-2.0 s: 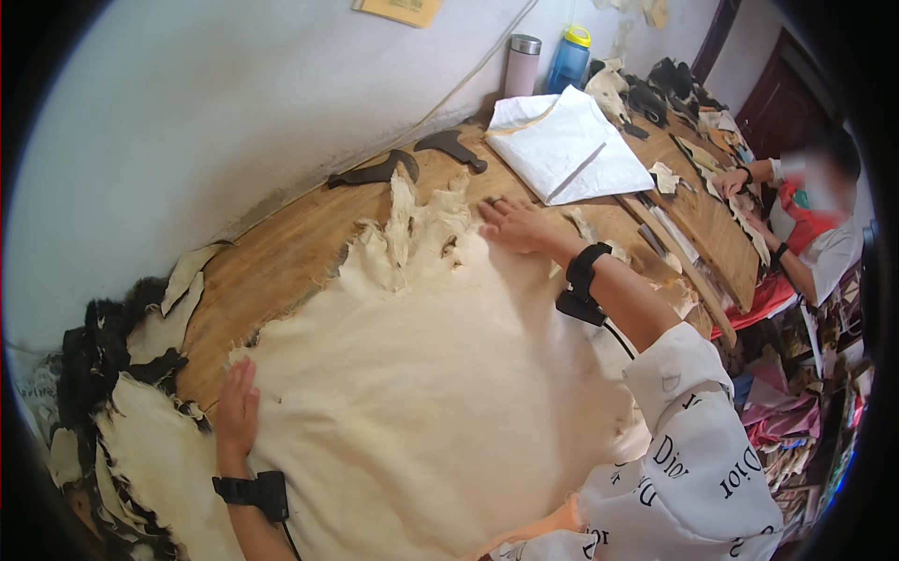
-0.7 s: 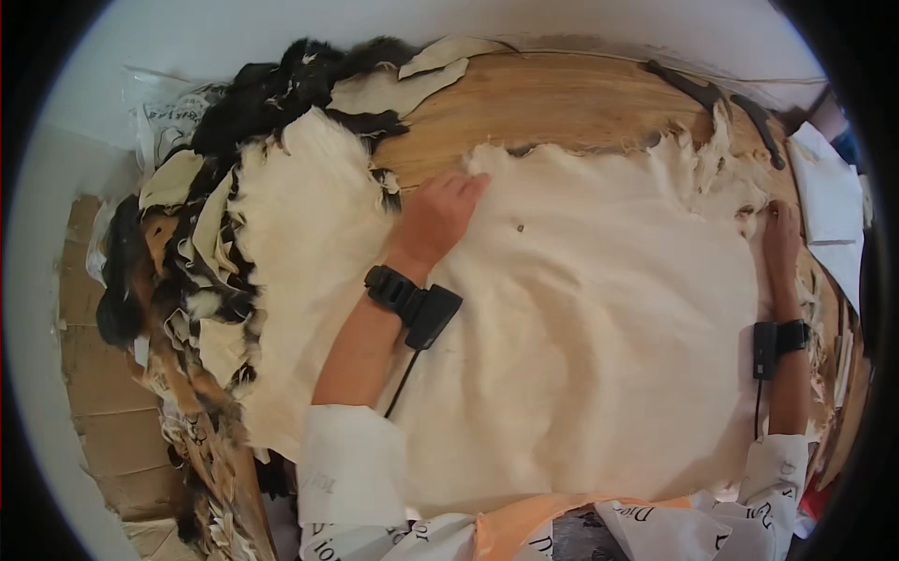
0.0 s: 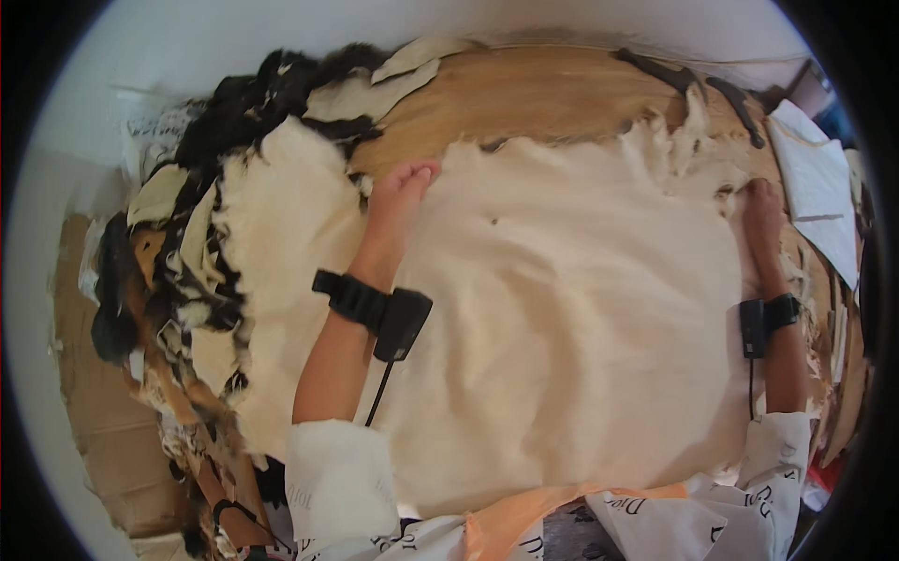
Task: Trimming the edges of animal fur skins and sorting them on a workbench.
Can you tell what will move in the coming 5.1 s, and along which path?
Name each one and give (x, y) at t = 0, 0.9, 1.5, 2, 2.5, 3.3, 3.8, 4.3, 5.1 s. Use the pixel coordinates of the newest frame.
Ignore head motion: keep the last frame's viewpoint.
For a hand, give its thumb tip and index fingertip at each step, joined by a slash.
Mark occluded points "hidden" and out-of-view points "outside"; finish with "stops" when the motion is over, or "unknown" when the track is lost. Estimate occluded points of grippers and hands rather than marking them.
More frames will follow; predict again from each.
large animal hide with cream underside and black-and-tan fur: (523, 334) (570, 301) (563, 337) (577, 333) (582, 309) (528, 341) (534, 328) (534, 338) (545, 329)
left hand: (426, 178)/(437, 168) (441, 205)/(444, 169) (516, 148)/(499, 127) (565, 153)/(539, 149) (550, 129)/(530, 133) (462, 212)/(460, 168) (443, 203)/(451, 165) (403, 310)/(387, 264) (374, 243)/(345, 212)
right hand: (753, 191)/(752, 184) (743, 167)/(746, 171) (717, 279)/(698, 249) (740, 280)/(739, 244) (747, 284)/(748, 248) (592, 137)/(594, 135) (600, 112)/(605, 115) (696, 266)/(688, 222) (709, 207)/(711, 182)

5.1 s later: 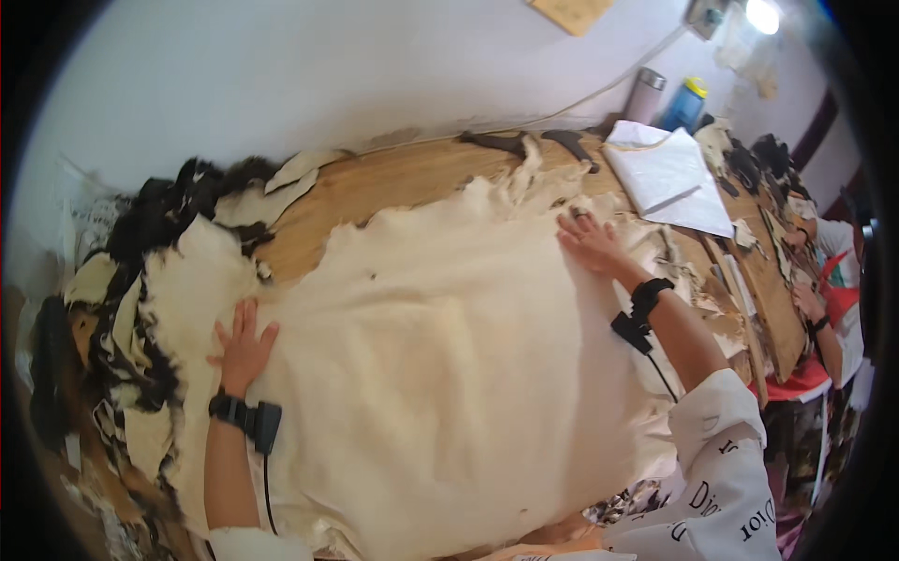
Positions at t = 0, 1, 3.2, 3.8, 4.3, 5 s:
large animal hide with cream underside and black-and-tan fur: (435, 379) (392, 345) (410, 381) (411, 390) (470, 409) (464, 402)
left hand: (276, 329)/(250, 305) (263, 277)/(240, 258) (410, 519)/(423, 510) (393, 534)/(396, 533) (415, 436)/(425, 443) (521, 403)/(523, 354)
right hand: (562, 237)/(562, 218) (533, 200)/(535, 184) unknown

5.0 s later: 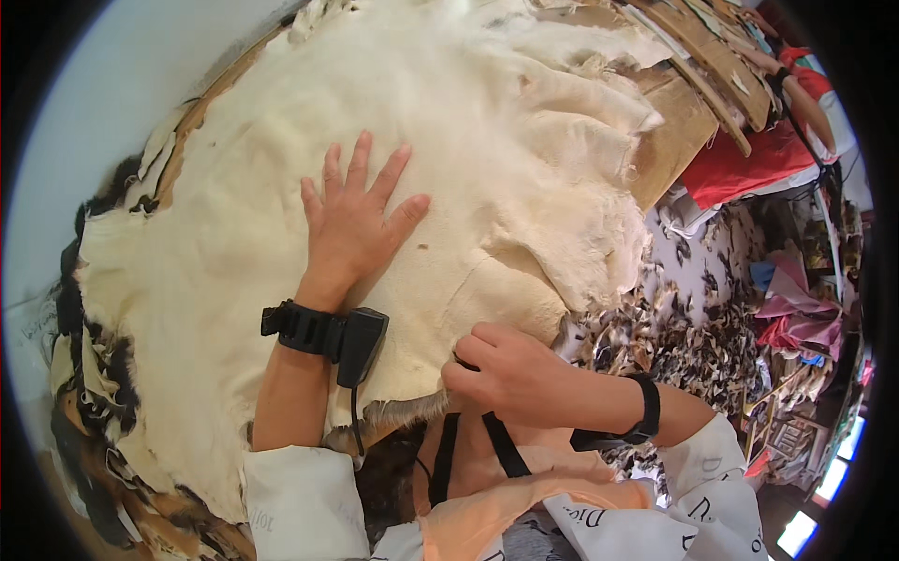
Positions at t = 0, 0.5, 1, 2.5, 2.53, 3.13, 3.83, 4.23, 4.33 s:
large animal hide with cream underside and black-and-tan fur: (330, 224) (366, 185) (368, 142) (432, 64) (430, 65) (412, 75) (388, 95) (377, 87) (375, 102)
left hand: (425, 208)/(402, 157) (411, 201)/(396, 152) (477, 78)/(465, 52) (483, 72)/(463, 53) (483, 73)/(463, 53) (482, 77)/(457, 51) (473, 82)/(432, 53) (479, 81)/(438, 53) (482, 82)/(439, 54)
right hand: (477, 391)/(467, 378) (539, 398)/(542, 384) (629, 243)/(627, 242) (625, 156)/(617, 145) (625, 157)/(616, 147) (652, 171)/(640, 159) (559, 28)/(545, 8) (519, 6)/(537, 8) (504, 4)/(518, 5)

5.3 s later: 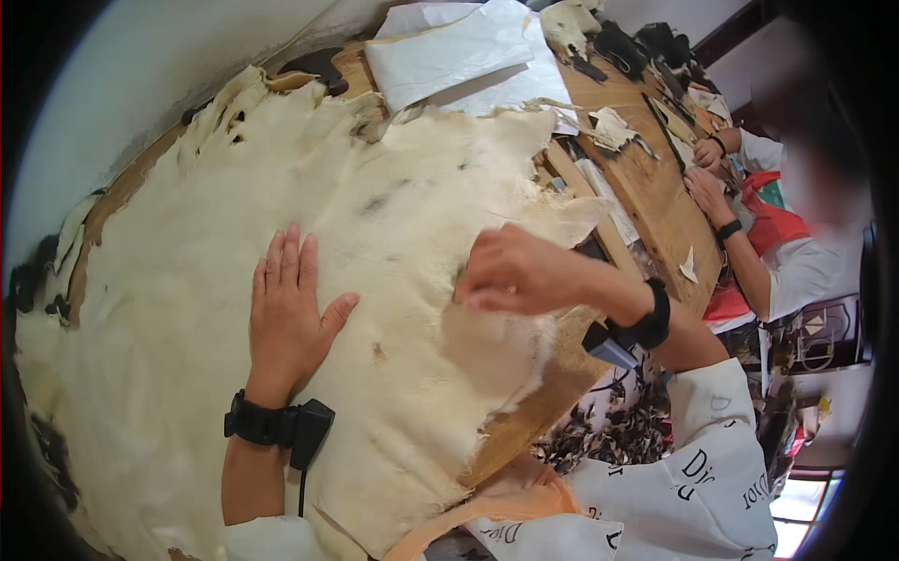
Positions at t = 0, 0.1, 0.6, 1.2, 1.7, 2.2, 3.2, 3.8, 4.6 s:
large animal hide with cream underside and black-and-tan fur: (253, 295) (255, 293) (244, 313) (254, 325) (239, 323) (250, 315) (242, 304) (246, 286) (252, 284)
left hand: (344, 295)/(309, 238) (344, 293)/(309, 236) (342, 295)/(307, 241) (428, 373)/(414, 304) (427, 369)/(424, 311) (429, 366)/(425, 304) (451, 307)/(425, 242) (462, 314)/(429, 242) (450, 303)/(435, 242)
right hand: (476, 287)/(472, 280) (482, 302)/(478, 294) (534, 252)/(535, 249) (481, 260)/(501, 263) (519, 264)/(529, 267) (515, 260)/(520, 265) (473, 278)/(468, 260) (460, 298)/(444, 283) (495, 231)/(484, 193)

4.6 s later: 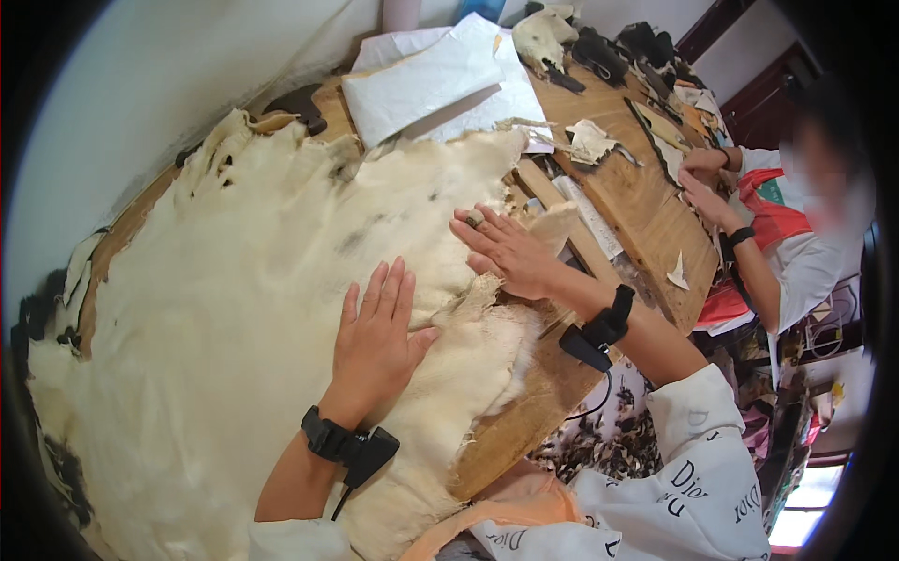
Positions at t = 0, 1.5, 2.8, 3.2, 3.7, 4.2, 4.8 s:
large animal hide with cream underside and black-and-tan fur: (246, 323) (261, 351) (178, 427) (203, 401) (195, 420) (99, 439) (161, 359)
left hand: (428, 333)/(409, 276) (395, 387)/(386, 339) outside/(151, 558) outside outside unknown
right hand: (471, 259)/(459, 222) (466, 316)/(458, 310) (548, 356)/(550, 335) (467, 461)/(487, 465) (466, 473)/(497, 482) (304, 152)/(290, 151) (265, 136)/(253, 151)

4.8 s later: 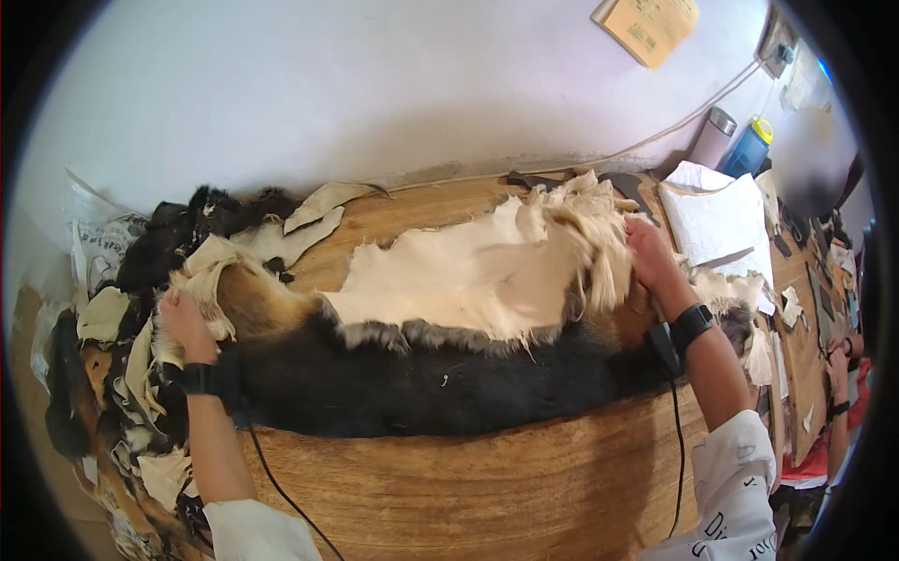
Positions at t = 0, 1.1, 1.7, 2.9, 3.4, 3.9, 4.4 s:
large animal hide with cream underside and black-and-tan fur: (449, 358) (526, 327) (534, 333) (478, 322) (461, 324) (440, 325) (484, 335)
left hand: (194, 290)/(189, 284) (381, 286)/(374, 272) (392, 265)/(381, 262) (343, 369)/(329, 335) (313, 354)/(292, 319) (226, 318)/(213, 299) (149, 381)/(153, 367)
right hand: (628, 215)/(608, 219) (738, 345)/(743, 317) (737, 311)/(743, 303) (616, 348)/(622, 301) (584, 305)/(584, 284) (607, 206)/(609, 202) (806, 229)/(800, 224)

